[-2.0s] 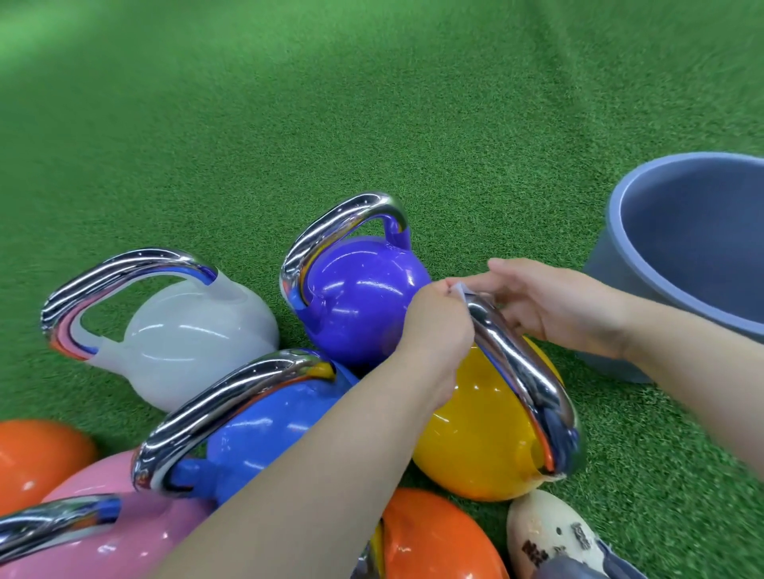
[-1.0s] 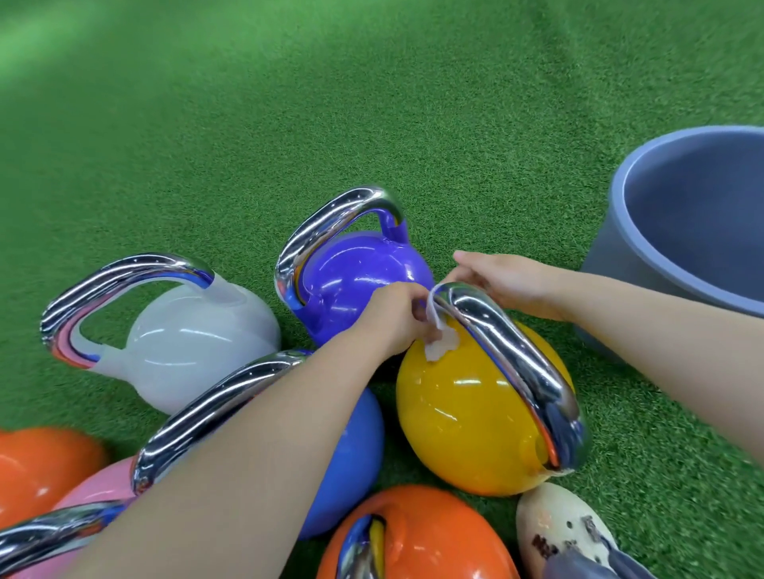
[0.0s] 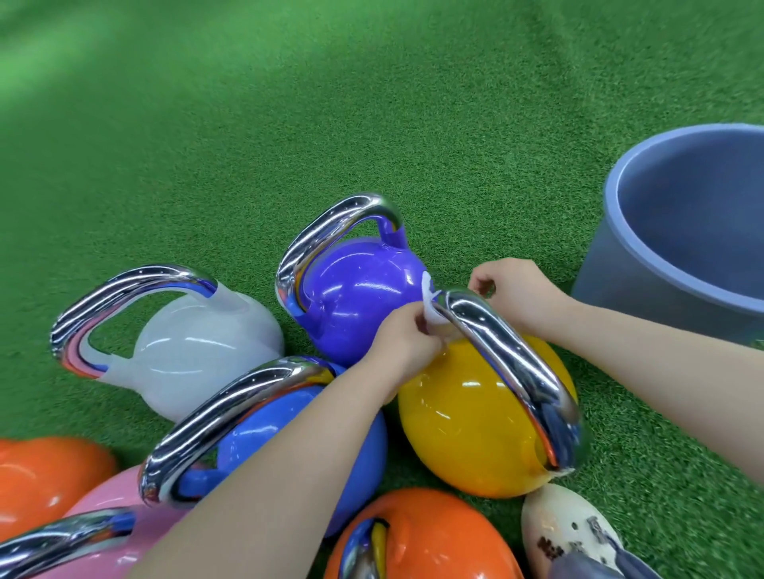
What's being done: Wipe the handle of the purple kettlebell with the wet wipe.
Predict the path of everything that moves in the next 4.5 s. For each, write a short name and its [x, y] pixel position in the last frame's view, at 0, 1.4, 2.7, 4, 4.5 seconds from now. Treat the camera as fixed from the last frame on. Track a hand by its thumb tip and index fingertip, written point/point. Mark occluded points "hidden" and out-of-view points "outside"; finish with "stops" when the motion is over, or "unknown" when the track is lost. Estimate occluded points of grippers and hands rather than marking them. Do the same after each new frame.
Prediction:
white wet wipe: [431, 304] [463, 312] [267, 284] [329, 244] [307, 271]
left hand: [440, 339]/[455, 327] [454, 322]/[495, 265] [242, 272]/[216, 253] [322, 251]/[310, 232] [322, 273]/[312, 241]
right hand: [471, 298]/[474, 305] [481, 310]/[459, 280] [290, 263]/[293, 274] [330, 243]/[294, 199] [312, 255]/[269, 203]

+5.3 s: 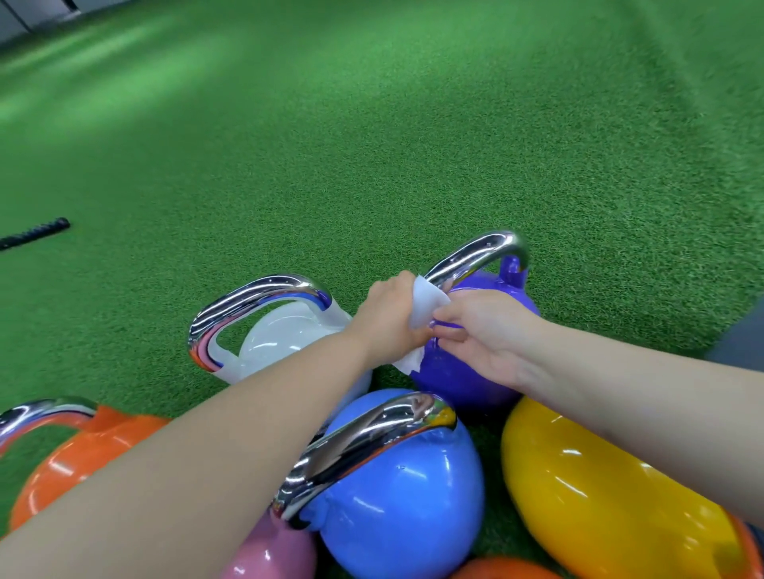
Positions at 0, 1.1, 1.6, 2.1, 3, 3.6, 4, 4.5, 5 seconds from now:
white wet wipe: [423, 313] [415, 327] [420, 345] [423, 368] [417, 324] [423, 341] [416, 336] [410, 333] [417, 341]
left hand: [436, 331]/[415, 291] [430, 324]/[417, 311] [425, 356]/[426, 342] [422, 372]/[416, 358] [446, 326]/[414, 319] [455, 329]/[431, 325] [428, 353]/[414, 319] [403, 349]/[395, 286] [412, 359]/[409, 354]
right hand: [430, 324]/[428, 304] [431, 338]/[401, 307] [415, 337]/[400, 316] [428, 375]/[429, 373] [425, 336]/[416, 316] [443, 355]/[435, 351] [439, 363]/[405, 339] [417, 350]/[410, 328] [423, 344]/[435, 326]

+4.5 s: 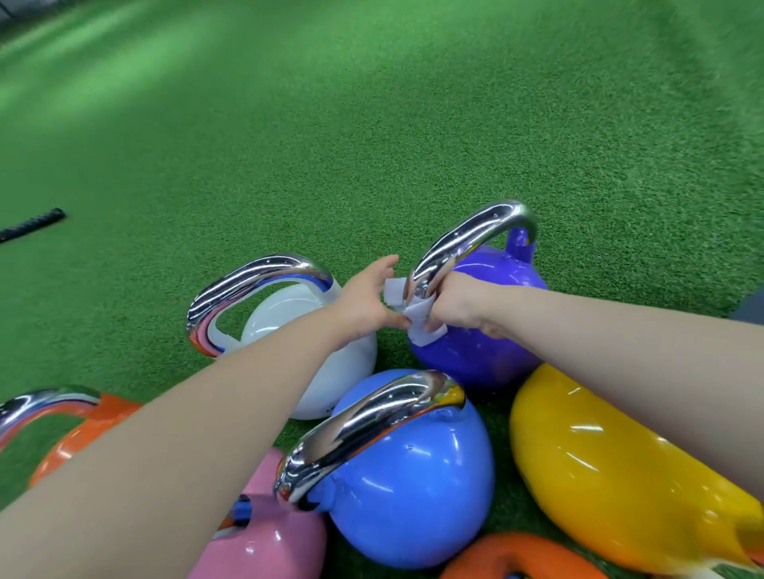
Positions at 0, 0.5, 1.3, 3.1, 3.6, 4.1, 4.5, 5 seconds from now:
white wet wipe: [415, 313] [423, 321] [419, 293] hidden [418, 285] [458, 240] [506, 214] [478, 221]
left hand: [408, 329]/[399, 264] [418, 339]/[415, 334] [388, 303]/[398, 306] [360, 261]/[371, 235] [382, 247]/[404, 221] [432, 260]/[430, 229] [433, 268]/[430, 224] [399, 224]/[418, 173]
right hand: [423, 329]/[415, 307] [429, 324]/[441, 304] [391, 286]/[423, 287] unknown

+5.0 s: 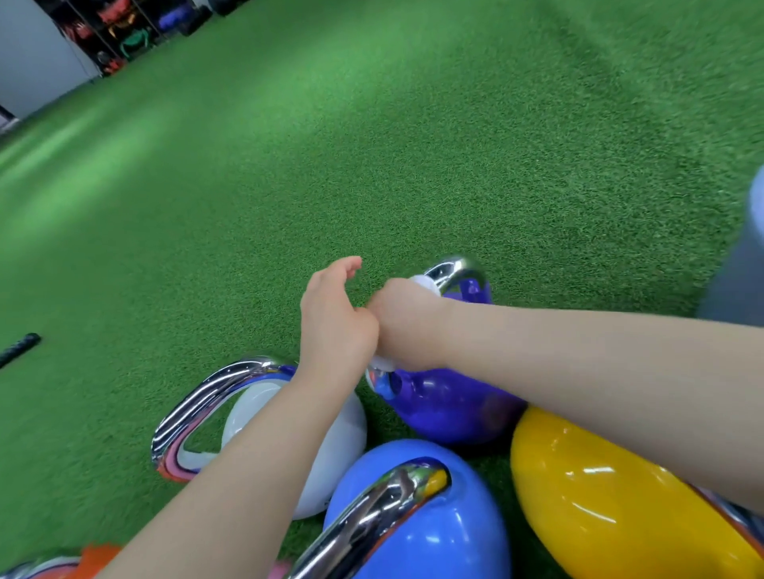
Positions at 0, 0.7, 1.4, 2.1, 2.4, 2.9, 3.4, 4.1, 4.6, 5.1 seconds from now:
white wet wipe: [420, 286] [476, 279] [460, 266] [476, 293] [470, 270] [476, 277] [465, 281] [489, 294] [488, 310] [512, 304]
left hand: [344, 308]/[352, 253] [423, 280]/[408, 262] [463, 300]/[487, 280] [467, 335]/[464, 310] [483, 337]/[490, 302] [501, 312]/[476, 269] [468, 301]/[467, 264] [479, 268]/[516, 188] [476, 285]/[472, 277] [497, 300]/[477, 297]
right hand: [365, 336]/[390, 333] [453, 298]/[458, 292] [442, 295]/[446, 292] [436, 293]/[444, 290] [436, 293]/[455, 283] [459, 267]/[453, 276] [451, 249]/[436, 256] [456, 236]/[449, 249] [523, 269]/[498, 262] [526, 291]/[505, 290]

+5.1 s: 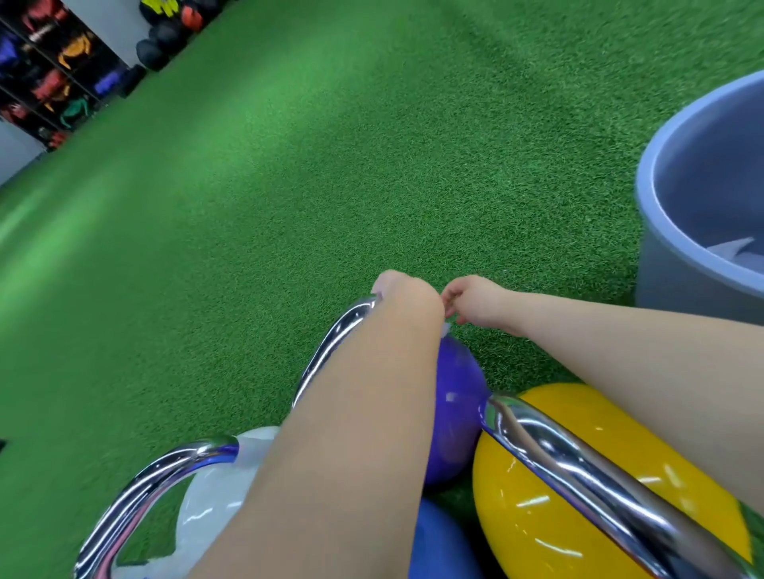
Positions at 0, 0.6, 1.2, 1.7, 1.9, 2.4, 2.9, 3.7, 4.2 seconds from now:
white wet wipe: [446, 327] [395, 310] [354, 324] [379, 307] [393, 308] [420, 326] [414, 322] [396, 326] [400, 315]
left hand: [431, 326]/[412, 326] [391, 321]/[375, 333] [378, 346]/[349, 308] [349, 358]/[347, 307] [350, 356]/[350, 287] [348, 356]/[353, 306] [401, 357]/[419, 333] [351, 335]/[366, 309] [448, 364]/[441, 336]
right hand: [462, 308]/[439, 313] [414, 317]/[382, 310] [371, 327]/[347, 307] [384, 336]/[384, 318] [385, 342]/[395, 326] [417, 350]/[440, 350] [434, 340]/[420, 340] [399, 339]/[402, 324] [409, 336]/[403, 305]

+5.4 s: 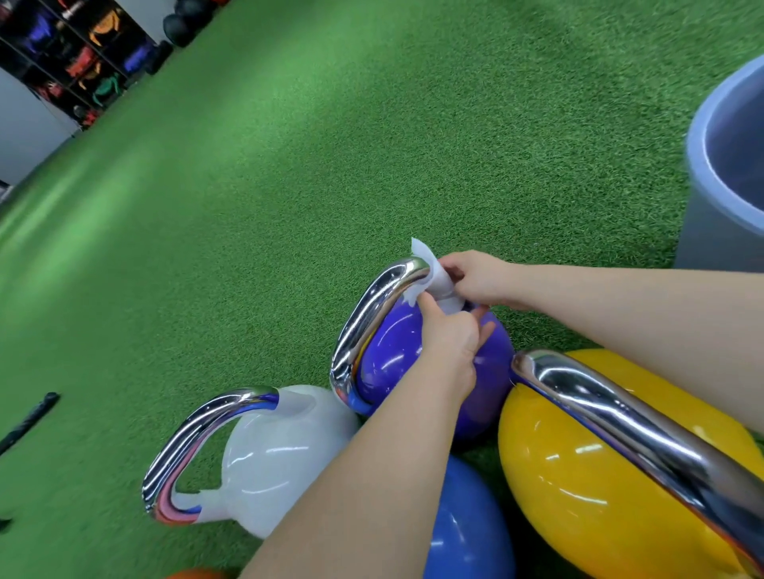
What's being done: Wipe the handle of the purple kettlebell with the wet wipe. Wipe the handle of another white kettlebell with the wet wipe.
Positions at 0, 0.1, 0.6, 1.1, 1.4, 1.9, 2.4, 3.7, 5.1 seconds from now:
white wet wipe: [432, 278] [431, 277] [389, 281] [395, 280] [431, 265] [401, 280] [361, 363] [127, 482] [180, 463]
left hand: [470, 320]/[434, 280] [463, 312]/[439, 277] [448, 336]/[416, 279] [377, 285]/[376, 242] [414, 281]/[391, 254] [402, 310]/[415, 246] [359, 337]/[365, 323] [130, 469]/[132, 434] [203, 479]/[176, 463]
right hand: [456, 290]/[435, 292] [451, 298]/[434, 298] [395, 296]/[393, 293] [386, 305]/[365, 263] [435, 309]/[421, 237] [451, 325]/[419, 241] [448, 292]/[401, 233] [219, 421]/[185, 396] [148, 422]/[180, 410]

